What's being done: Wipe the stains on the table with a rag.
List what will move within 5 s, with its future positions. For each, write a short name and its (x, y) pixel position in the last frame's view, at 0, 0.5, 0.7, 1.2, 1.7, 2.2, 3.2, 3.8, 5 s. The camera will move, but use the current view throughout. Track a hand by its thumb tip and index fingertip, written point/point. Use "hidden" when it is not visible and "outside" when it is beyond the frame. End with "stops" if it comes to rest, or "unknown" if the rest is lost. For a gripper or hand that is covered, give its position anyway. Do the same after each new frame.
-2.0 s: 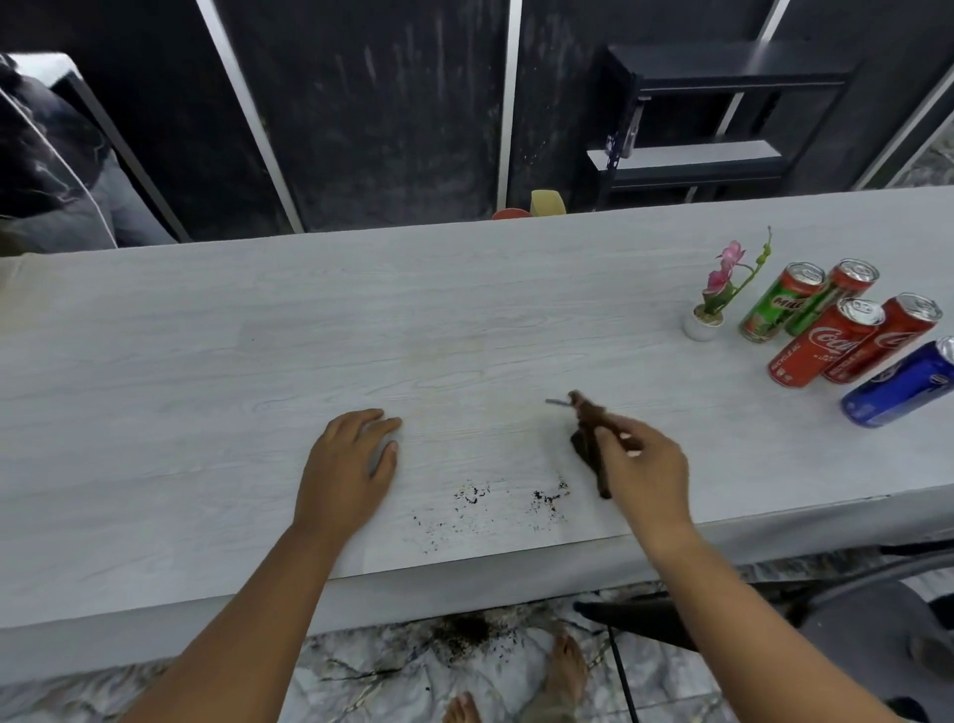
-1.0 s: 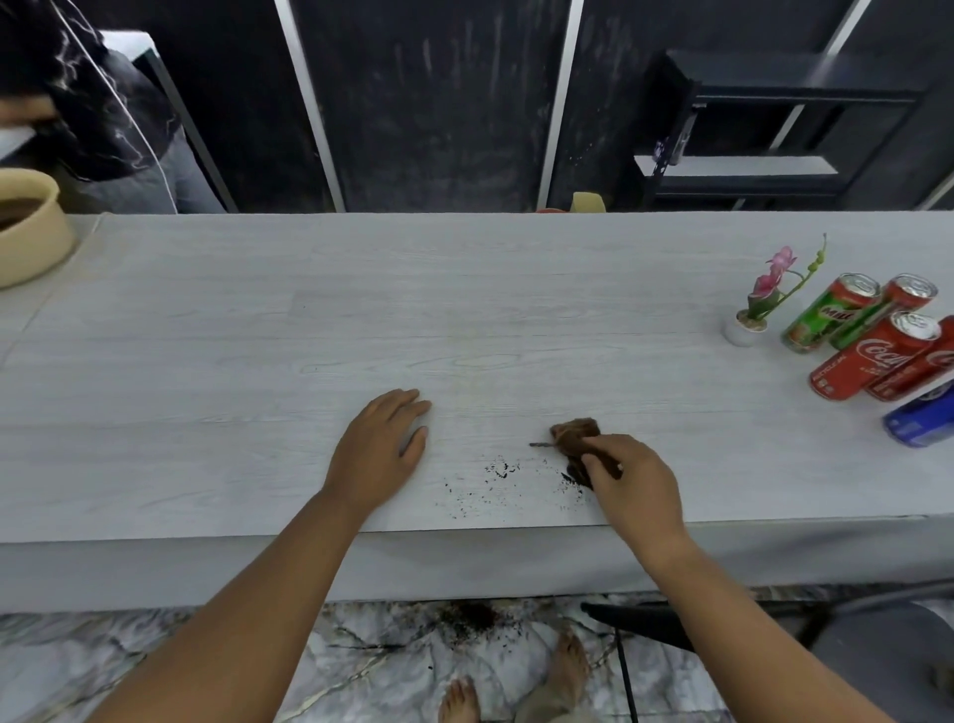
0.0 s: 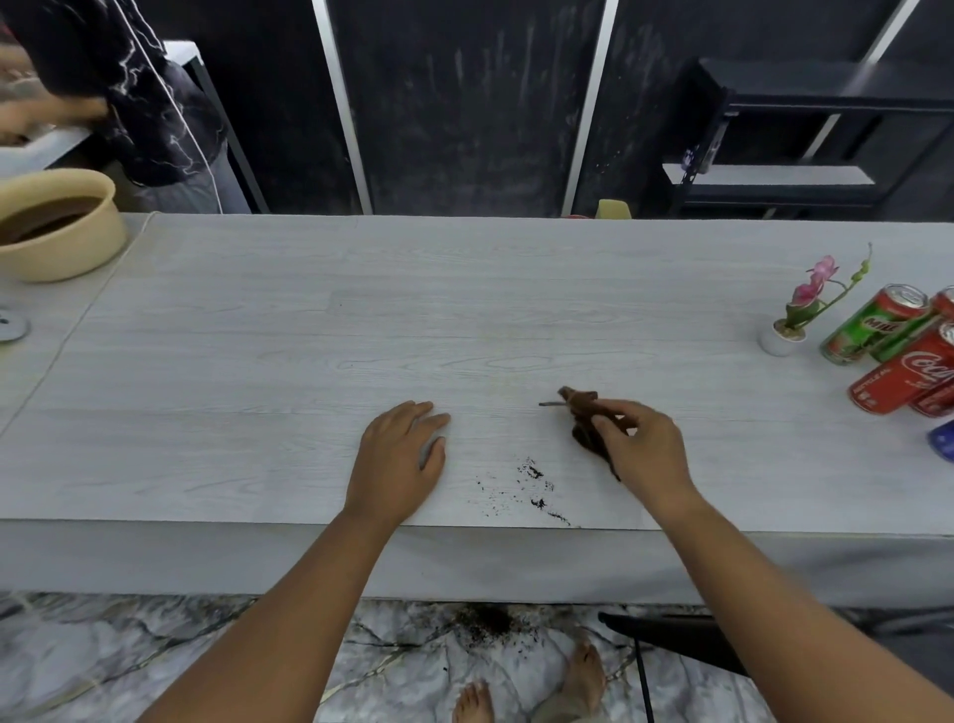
brown rag: (593, 425) (534, 480) (530, 444) (507, 438) (521, 440) (462, 444) (507, 411) (540, 478) (559, 509)
left hand: (435, 441)/(440, 417) (435, 443)/(440, 417) (421, 452)/(425, 428) (417, 448)/(421, 430) (511, 440)/(522, 416) (453, 454)/(451, 432) (501, 422)/(497, 405) (533, 483)/(539, 461) (552, 512)/(559, 492)
right hand: (599, 420)/(591, 405) (544, 479)/(528, 465) (531, 439)/(516, 425) (586, 433)/(583, 418) (630, 441)/(622, 427) (629, 441)/(623, 426) (637, 443)/(622, 428) (642, 447)/(623, 430) (624, 452)/(622, 434)

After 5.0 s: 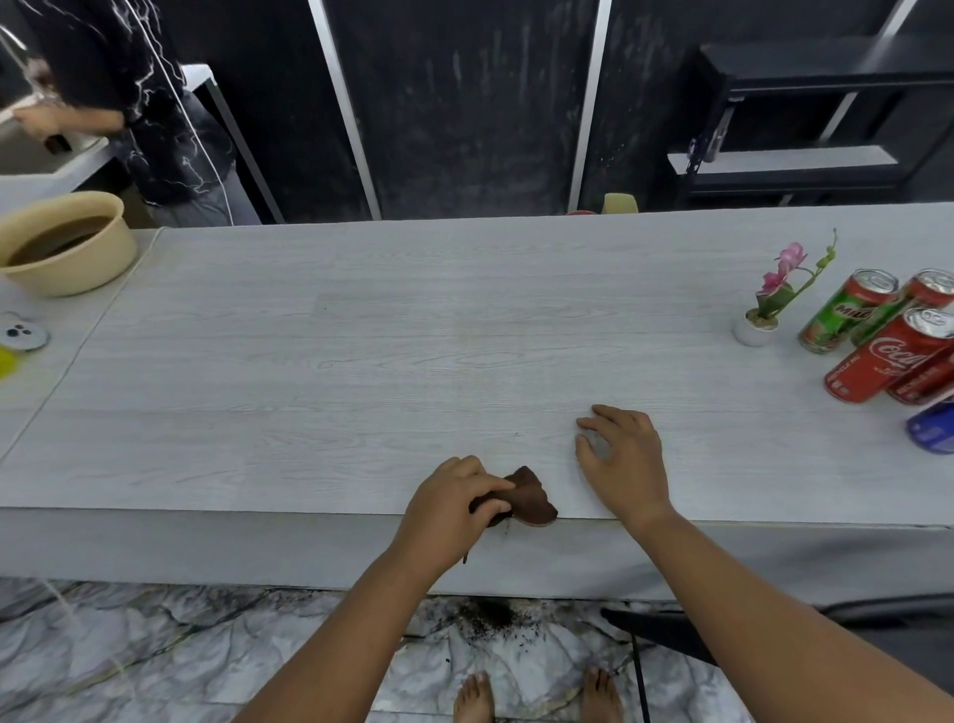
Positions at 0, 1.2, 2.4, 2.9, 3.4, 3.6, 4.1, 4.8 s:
brown rag: (517, 498) (516, 414) (518, 433) (511, 464) (532, 494) (522, 452) (515, 462) (525, 474)
left hand: (507, 500)/(515, 481) (503, 416)/(510, 402) (509, 433)/(514, 419) (499, 476)/(502, 453) (522, 501)/(527, 479) (509, 458)/(514, 438) (501, 469)/(504, 447) (515, 485)/(518, 462)

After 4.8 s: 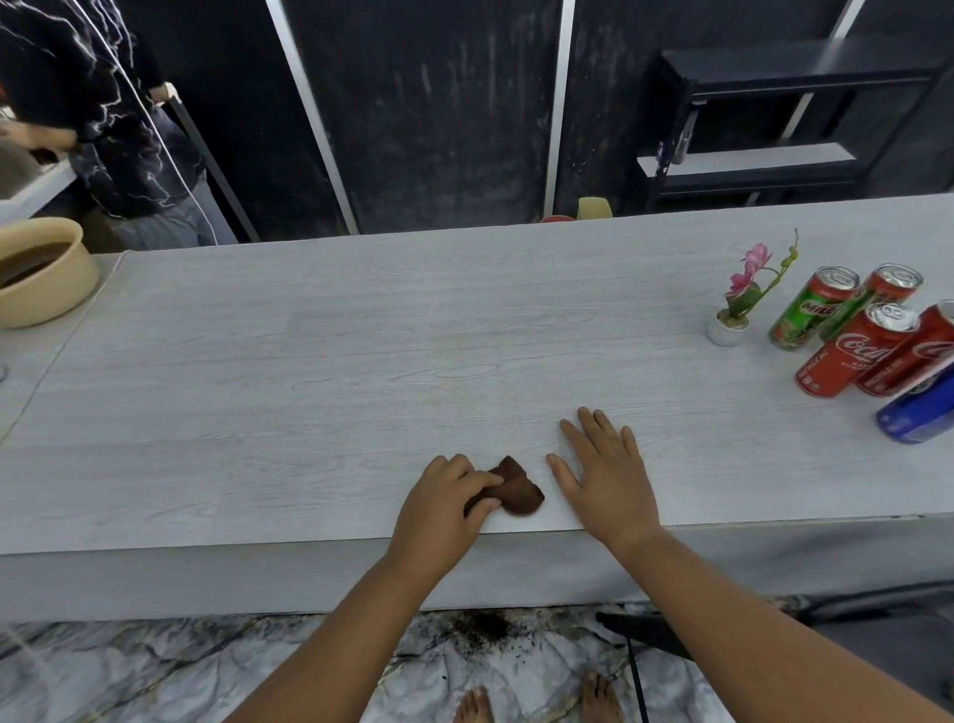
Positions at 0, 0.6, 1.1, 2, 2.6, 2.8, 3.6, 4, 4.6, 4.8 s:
brown rag: (507, 487) (488, 453) (478, 472) (551, 463) (562, 472) (579, 478) outside outside outside outside
left hand: (497, 500)/(499, 476) (475, 460)/(478, 440) (400, 460)/(402, 438) (485, 449)/(485, 426) (543, 435)/(539, 433) (562, 439)/(559, 434) outside outside outside outside
right hand: (558, 455)/(569, 418) (557, 455)/(568, 420) (487, 470)/(481, 440) (562, 447)/(566, 427) (591, 470)/(601, 454) (617, 477)/(621, 454) outside outside outside outside

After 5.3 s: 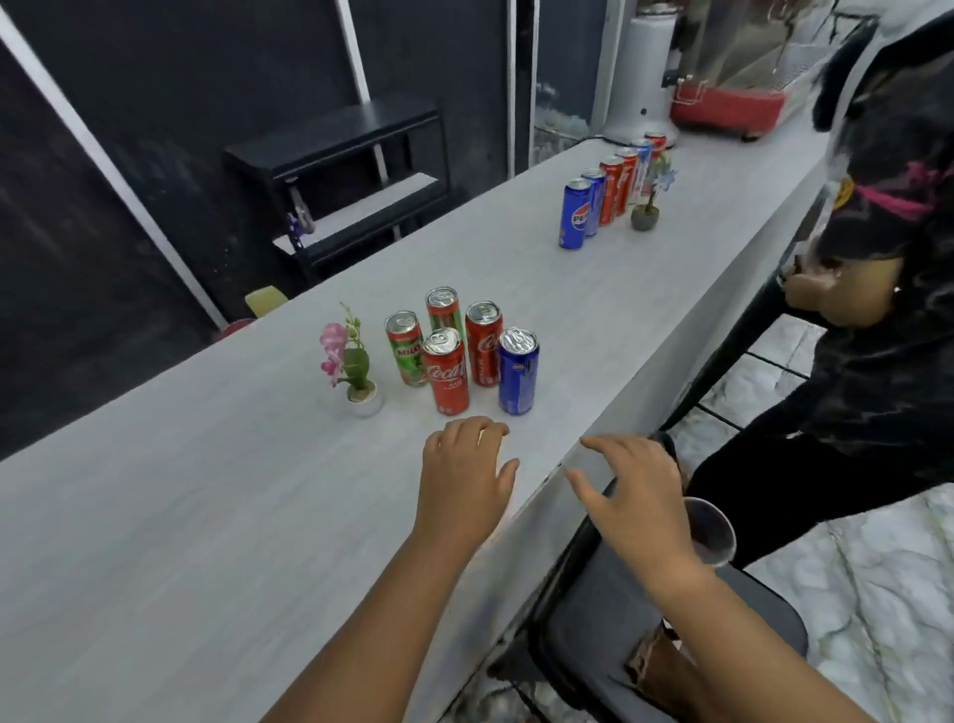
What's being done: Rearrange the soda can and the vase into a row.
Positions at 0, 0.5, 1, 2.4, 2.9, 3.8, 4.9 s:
red Coca-Cola can with dented top: (446, 371) (446, 371) (393, 420) outside (10, 662) stops
blue Pepsi can: (517, 371) (518, 367) (456, 398) (120, 579) (112, 582) stops
left hand: (510, 455)/(497, 425) (470, 399)/(428, 372) (411, 450)/(375, 429) (49, 696)/outside (58, 697)/(9, 683) (297, 598)/(276, 562) (427, 385)/(400, 367)
right hand: (567, 467)/(584, 437) (495, 399)/(522, 373) (434, 441)/(453, 403) (136, 635)/(151, 566) (132, 635)/(150, 572) (343, 535)/(354, 486) (464, 383)/(491, 356)

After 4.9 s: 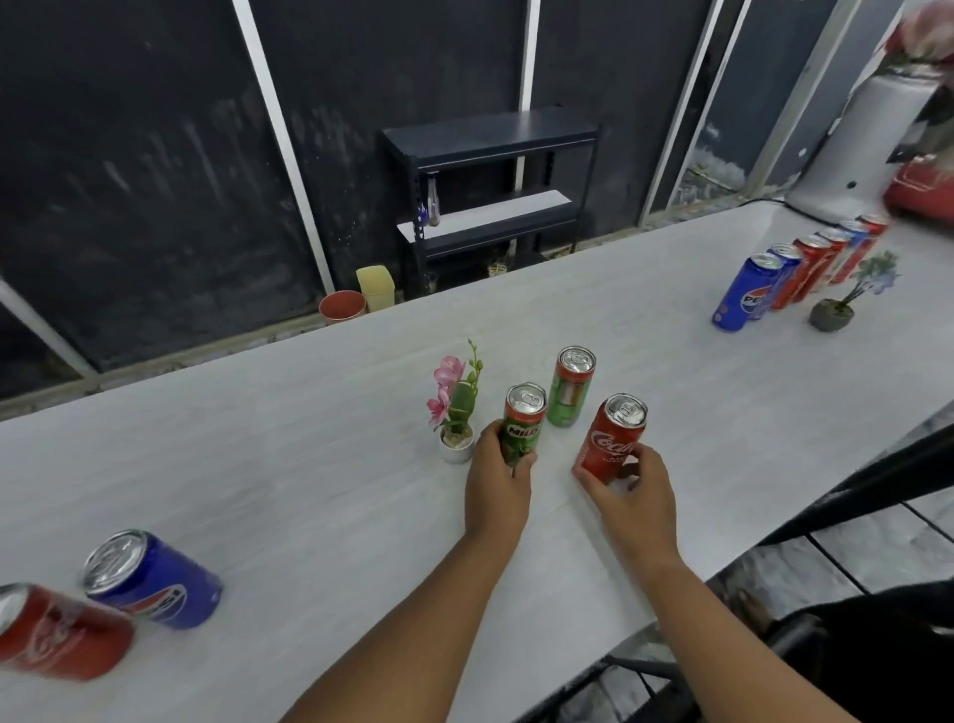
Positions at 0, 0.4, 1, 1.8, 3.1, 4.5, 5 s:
green Milo can: (522, 423) (426, 502) (99, 703) outside outside stops
red Coca-Cola can: (610, 438) (526, 473) (310, 525) (286, 524) (267, 531) (244, 545) (244, 545)
left hand: (531, 453)/(506, 421) (448, 534)/(414, 498) outside/(97, 687) (2, 704)/outside outside (373, 629)/(365, 575) (370, 631)/(365, 577)
right hand: (576, 469)/(617, 446) (479, 530)/(518, 493) (233, 621)/(276, 566) (222, 607)/(275, 543) (242, 616)/(299, 522) (537, 400)/(577, 394) (540, 419)/(578, 402)

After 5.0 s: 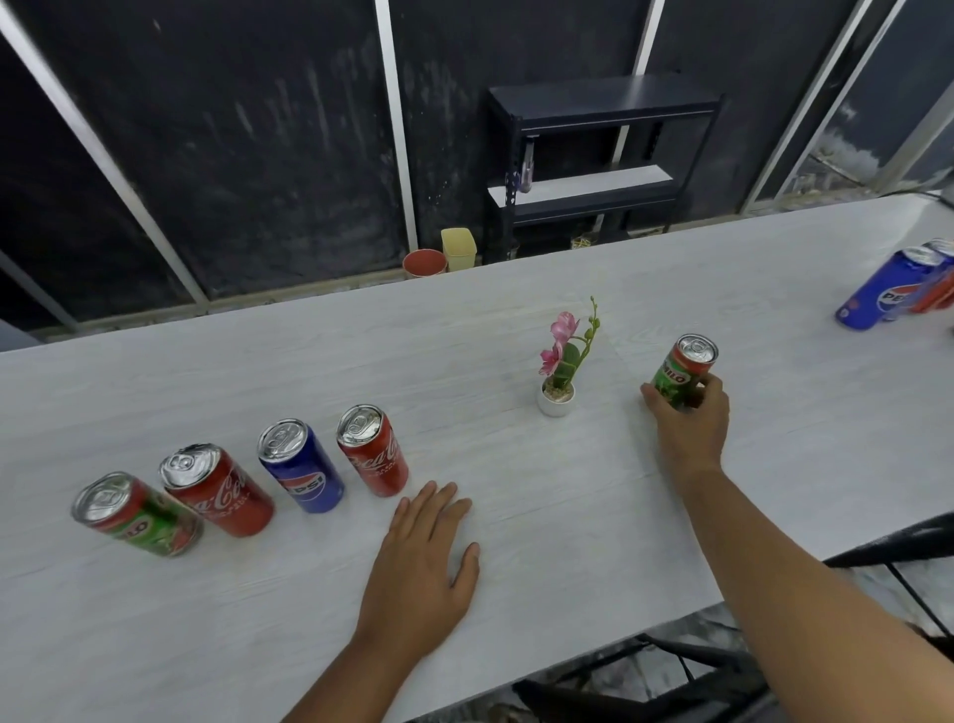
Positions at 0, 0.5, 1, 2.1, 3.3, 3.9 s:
green Milo can: (683, 371) (528, 423) (438, 435) stops
small white vase with pink flowers: (558, 394) (558, 394) (558, 394) (559, 393) (422, 564) (317, 580)
left hand: (470, 545)/(467, 500) (448, 558)/(446, 515) (366, 608)/(359, 558) (369, 609)/(360, 558) (225, 684)/(221, 629) (210, 699)/(209, 639)
right hand: (644, 387)/(684, 376) (498, 453)/(529, 415) (423, 473)/(445, 429) (536, 401)/(576, 386) (387, 597)/(418, 557) (275, 616)/(329, 562)

